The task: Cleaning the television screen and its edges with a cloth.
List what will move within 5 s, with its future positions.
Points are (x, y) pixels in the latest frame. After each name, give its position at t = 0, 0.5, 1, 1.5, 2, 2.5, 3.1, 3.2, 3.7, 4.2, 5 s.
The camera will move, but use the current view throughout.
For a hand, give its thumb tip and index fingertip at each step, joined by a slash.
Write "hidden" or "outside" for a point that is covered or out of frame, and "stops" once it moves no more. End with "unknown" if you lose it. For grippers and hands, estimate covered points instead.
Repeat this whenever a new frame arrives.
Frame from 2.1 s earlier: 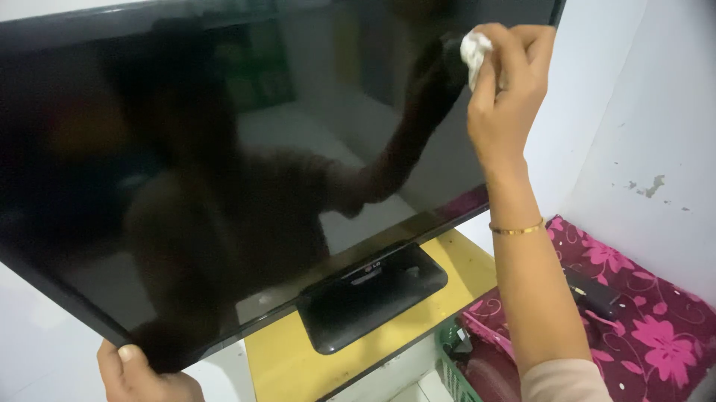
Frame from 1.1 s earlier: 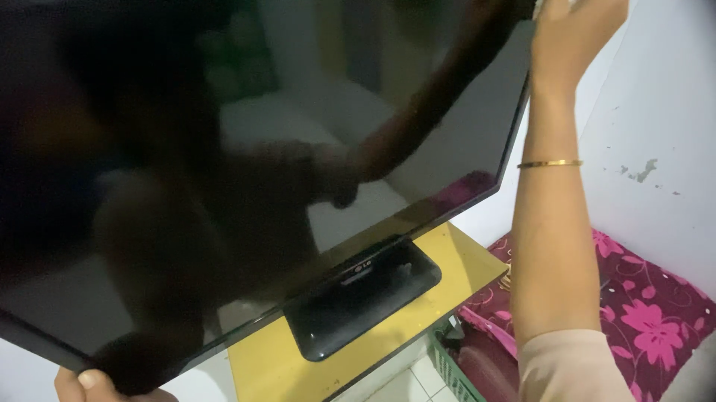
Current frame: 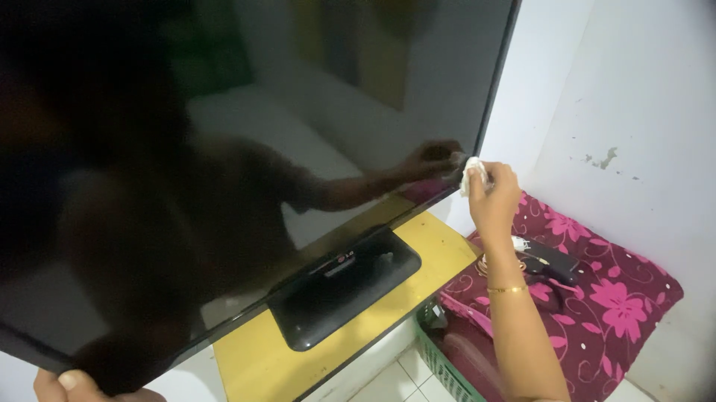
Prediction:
crumpled white cloth: (473, 174) (448, 198) (379, 240) (436, 194) (419, 202) (352, 244) (421, 189) (414, 193) (342, 242) (422, 204) (394, 213)
left hand: (68, 364)/(66, 343) (84, 378)/(57, 378) (66, 386)/(44, 390) (58, 377)/(77, 337) (79, 381)/(71, 363) (81, 364)/(64, 377) (59, 375)/(89, 345) (57, 377)/(79, 338) (78, 377)/(56, 371) (77, 375)/(86, 341) (76, 375)/(90, 346)
right hand: (472, 170)/(480, 169) (451, 191)/(459, 189) (383, 238)/(387, 227) (445, 197)/(437, 185) (425, 206)/(419, 198) (363, 248)/(358, 244) (428, 191)/(431, 180) (423, 198)/(422, 188) (357, 251)/(351, 240) (432, 201)/(433, 194) (391, 219)/(404, 213)

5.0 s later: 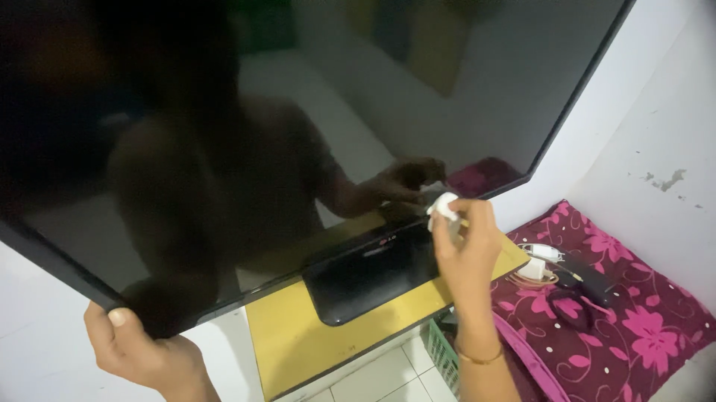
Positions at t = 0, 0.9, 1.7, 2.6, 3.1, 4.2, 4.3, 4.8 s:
crumpled white cloth: (443, 208) (455, 203) (450, 218) (534, 181) (527, 183) (454, 210) (431, 219) (487, 196)
left hand: (117, 313)/(130, 288) (115, 315)/(133, 295) (107, 327)/(130, 303) (103, 326)/(121, 295) (126, 314)/(104, 310) (107, 319)/(127, 294) (114, 325)/(128, 297) (110, 324)/(124, 298)
right hand: (438, 214)/(453, 210) (456, 212)/(473, 188) (449, 233)/(455, 216) (538, 186)/(554, 186) (531, 189)/(538, 179) (453, 220)/(455, 212) (432, 231)/(433, 221) (487, 201)/(489, 198)

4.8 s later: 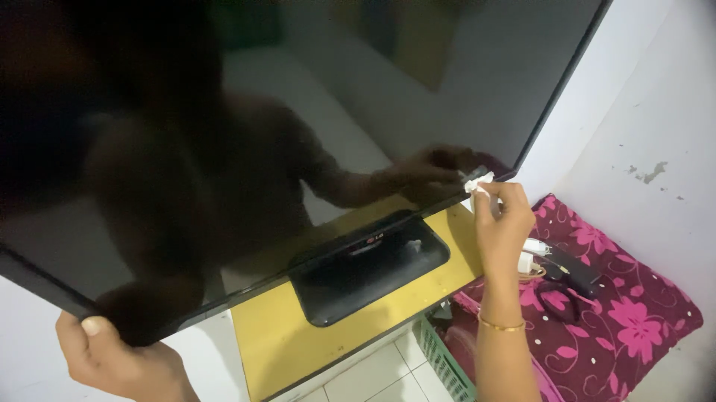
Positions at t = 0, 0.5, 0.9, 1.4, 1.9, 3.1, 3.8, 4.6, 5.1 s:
crumpled white cloth: (479, 185) (433, 202) (466, 187) (451, 192) (460, 190) (461, 190) (454, 197) (461, 191) (448, 195)
left hand: (94, 323)/(108, 295) (97, 318)/(111, 292) (98, 311)/(108, 286) (103, 316)/(114, 291) (102, 319)/(112, 292) (105, 320)/(116, 295) (99, 320)/(115, 290) (98, 309)/(116, 286) (97, 317)/(113, 294)
right hand: (478, 190)/(481, 188) (433, 214)/(437, 205) (464, 196)/(473, 191) (449, 199)/(456, 192) (456, 194)/(465, 187) (458, 196)/(464, 189) (454, 205)/(453, 198) (457, 197)/(460, 191) (444, 207)/(445, 197)

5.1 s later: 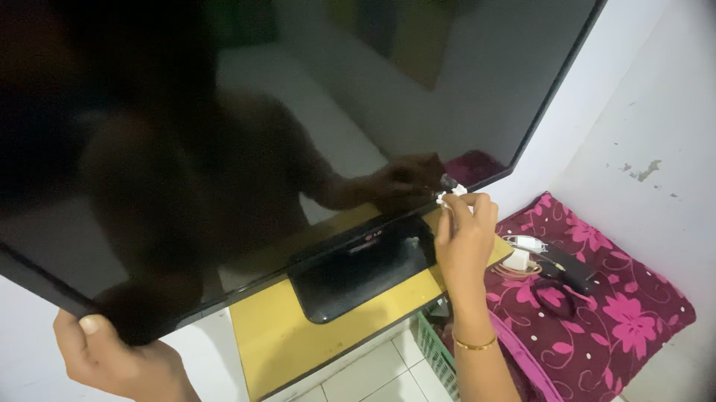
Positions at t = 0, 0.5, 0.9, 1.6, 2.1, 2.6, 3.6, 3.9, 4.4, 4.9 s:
crumpled white cloth: (450, 195) (468, 190) (460, 193) (469, 190) (421, 209) (474, 188) (443, 194) (440, 192) (452, 194) (407, 211)
left hand: (92, 322)/(109, 298) (97, 318)/(108, 287) (88, 324)/(107, 291) (99, 328)/(108, 297) (92, 325)/(109, 294) (93, 321)/(104, 291) (100, 330)/(123, 302) (95, 321)/(111, 293) stops
right hand: (445, 207)/(446, 197) (466, 196)/(467, 189) (458, 197)/(458, 193) (465, 197)/(465, 191) (417, 220)/(417, 215) (469, 189)/(475, 186) (435, 203)/(437, 200) (433, 205)/(435, 200) (443, 199)/(449, 197) (397, 223)/(400, 218)

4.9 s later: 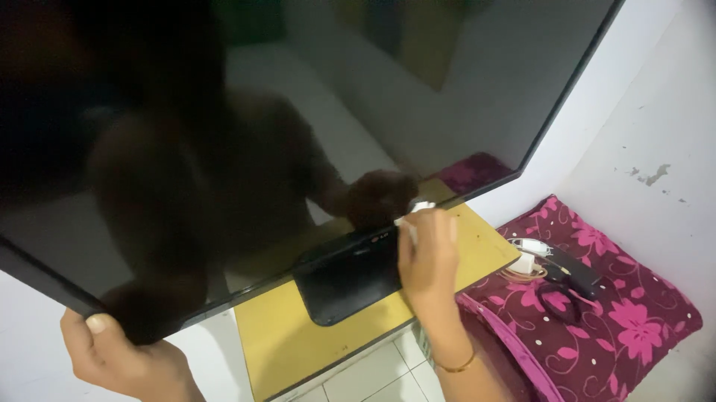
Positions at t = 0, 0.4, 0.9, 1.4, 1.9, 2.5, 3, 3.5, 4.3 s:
crumpled white cloth: (414, 214) (470, 205) (464, 200) (434, 212) (350, 244) (201, 288) (219, 280) (261, 259) (178, 293)
left hand: (99, 319)/(114, 292) (99, 319)/(113, 294) (97, 317)/(115, 292) (105, 313)/(128, 297) (94, 314)/(107, 288) (100, 299)/(106, 273) (101, 299)/(114, 268) (99, 303)/(115, 269) (113, 300)/(115, 271)
right hand: (403, 226)/(407, 221) (482, 206)/(477, 196) (458, 202)/(467, 196) (434, 222)/(435, 207) (353, 259)/(345, 243) (219, 325)/(195, 309) (230, 294)/(206, 281) (279, 271)/(259, 253) (201, 309)/(179, 294)

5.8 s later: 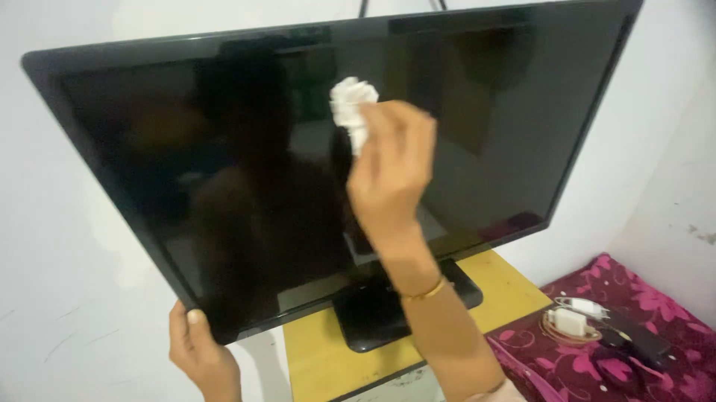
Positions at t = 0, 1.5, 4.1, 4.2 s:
crumpled white cloth: (354, 106) (525, 70) (467, 65) (433, 69)
left hand: (194, 310)/(197, 293) (191, 312)/(189, 294) (196, 299)/(198, 287) (202, 288)/(205, 275)
right hand: (375, 129)/(367, 105) (524, 91)/(527, 79) (470, 96)/(470, 73) (440, 94)/(438, 75)

